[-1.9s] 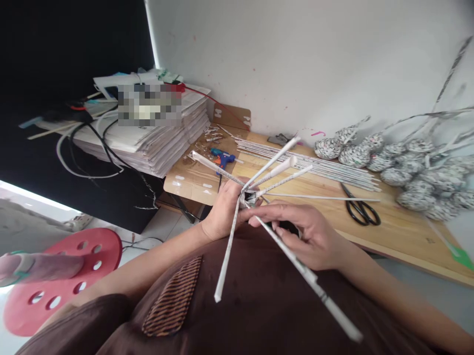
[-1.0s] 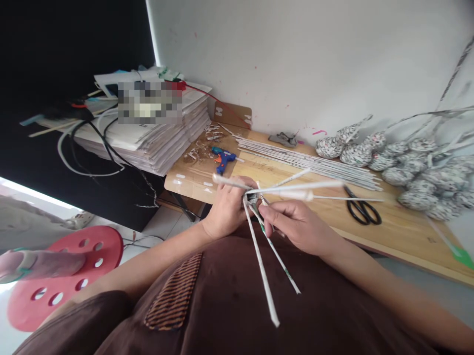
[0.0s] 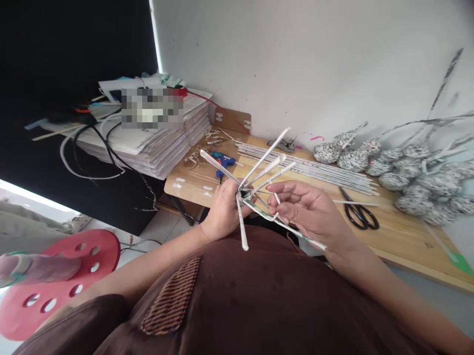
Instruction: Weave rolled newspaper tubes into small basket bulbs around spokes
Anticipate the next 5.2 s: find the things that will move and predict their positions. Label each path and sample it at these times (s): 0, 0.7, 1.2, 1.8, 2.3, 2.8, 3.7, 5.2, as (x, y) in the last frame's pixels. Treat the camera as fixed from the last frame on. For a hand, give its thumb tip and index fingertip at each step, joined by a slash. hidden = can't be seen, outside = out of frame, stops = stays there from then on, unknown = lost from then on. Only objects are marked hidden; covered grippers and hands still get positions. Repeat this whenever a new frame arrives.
right hand: (276, 204)/(272, 191) (277, 204)/(283, 183) (297, 191)/(300, 177) (282, 208)/(274, 188) (271, 199)/(277, 194) (275, 196)/(287, 164) (263, 213)/(262, 202) (264, 200)/(257, 201)

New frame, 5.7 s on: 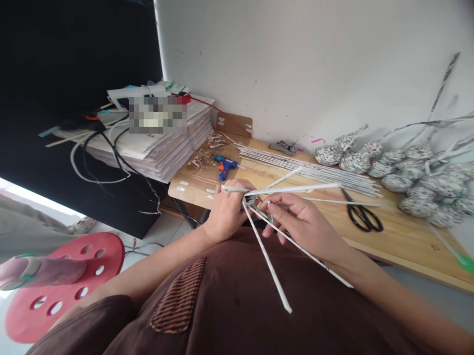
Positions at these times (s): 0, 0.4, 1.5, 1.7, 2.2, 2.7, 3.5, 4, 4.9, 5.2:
left hand: (257, 201)/(254, 192) (258, 204)/(257, 194) (258, 200)/(257, 190) (257, 199)/(256, 190) (257, 199)/(258, 190) (257, 194)/(256, 187) (257, 203)/(255, 192) (260, 209)/(260, 195) (261, 211)/(261, 201) (262, 213)/(261, 204)
right hand: (264, 205)/(260, 209) (261, 211)/(257, 209) (259, 200)/(257, 203) (257, 200)/(257, 206) (259, 199)/(255, 201) (261, 195)/(253, 194) (260, 205)/(248, 201) (263, 209)/(257, 212) stops

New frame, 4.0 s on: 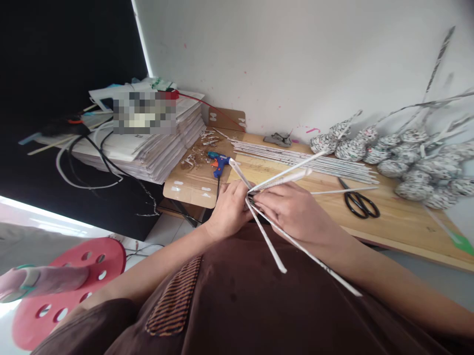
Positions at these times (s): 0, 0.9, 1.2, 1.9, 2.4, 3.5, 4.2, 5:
partly woven newspaper basket bulb with spokes: (251, 198) (251, 198) (253, 201) (250, 204) (250, 203) (257, 208) (252, 203) (254, 205)
left hand: (256, 203)/(255, 189) (258, 205)/(256, 196) (258, 208)/(257, 199) (267, 213)/(260, 201) (267, 213)/(259, 202) (267, 215)/(266, 202) (262, 211)/(259, 204) (260, 212)/(261, 203)
right hand: (257, 204)/(252, 207) (259, 201)/(253, 204) (261, 202)/(253, 205) (263, 218)/(260, 225) (258, 214)/(257, 220) (281, 189)/(275, 193) (287, 189)/(279, 191) (266, 210)/(262, 210)

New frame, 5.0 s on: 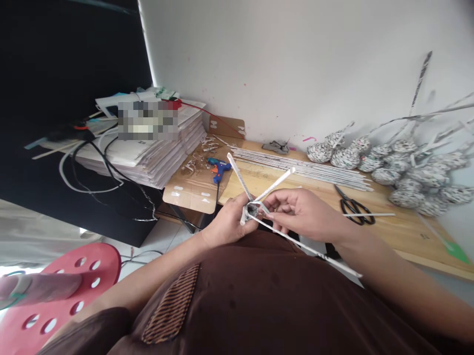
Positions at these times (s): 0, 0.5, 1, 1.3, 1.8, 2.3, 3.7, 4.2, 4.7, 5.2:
partly woven newspaper basket bulb with spokes: (252, 211) (253, 210) (252, 209) (254, 210) (248, 208) (247, 209) (252, 219) stops
left hand: (258, 218)/(259, 209) (260, 220)/(262, 208) (260, 221)/(265, 198) (262, 221)/(267, 203) (260, 216)/(258, 207) (256, 219)/(259, 208) (258, 227)/(258, 217) (259, 229)/(260, 217) (264, 231)/(259, 217) (266, 230)/(262, 219)
right hand: (263, 216)/(260, 216) (256, 197)/(261, 202) (256, 198)/(257, 195) (258, 190)/(261, 193) (253, 207)/(252, 202) (254, 207)/(245, 200) (259, 216)/(255, 226) (258, 217)/(255, 221) (263, 231)/(251, 229) (254, 252)/(267, 244)

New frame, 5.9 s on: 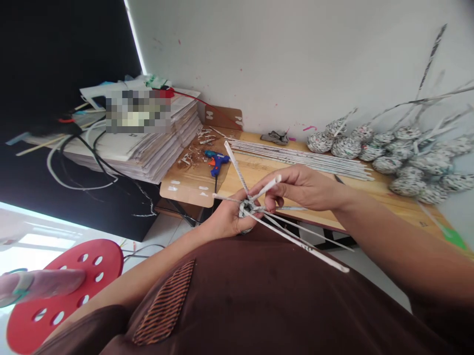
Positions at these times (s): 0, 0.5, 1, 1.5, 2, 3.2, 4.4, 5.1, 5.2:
left hand: (262, 216)/(260, 203) (263, 219)/(260, 206) (263, 219)/(262, 208) (264, 220)/(260, 211) (265, 220)/(263, 207) (263, 224)/(263, 213) (267, 227)/(260, 214) stops
right hand: (266, 189)/(254, 199) (268, 205)/(248, 205) (264, 195)/(277, 206) (274, 193)/(266, 196) (264, 194)/(258, 198) (258, 216)/(254, 223) (259, 210)/(257, 217) stops

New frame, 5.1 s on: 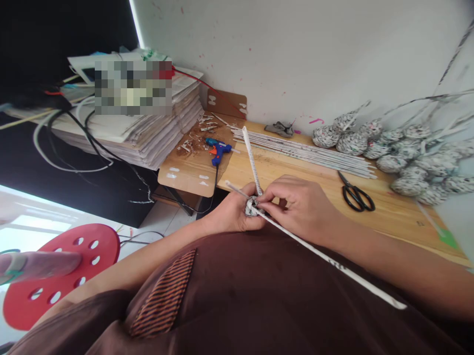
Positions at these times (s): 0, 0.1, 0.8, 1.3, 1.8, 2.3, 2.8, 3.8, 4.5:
partly woven newspaper basket bulb with spokes: (253, 206) (253, 206) (253, 206) (253, 200) (250, 204) (251, 204) (248, 180) (254, 158) (262, 163)
left hand: (266, 221)/(262, 204) (267, 222)/(263, 205) (269, 217)/(262, 202) (268, 213)/(260, 199) (266, 210)/(258, 202) (265, 210)/(259, 202) (267, 189)/(259, 181) (268, 157)/(258, 155) (262, 165)/(268, 155)
right hand: (263, 202)/(261, 206) (262, 203)/(263, 207) (267, 216)/(258, 214) (267, 209)/(262, 213) (261, 225)/(265, 225) (256, 227)/(262, 222) (255, 212)/(253, 203) (271, 151)/(261, 152) (272, 150)/(270, 156)

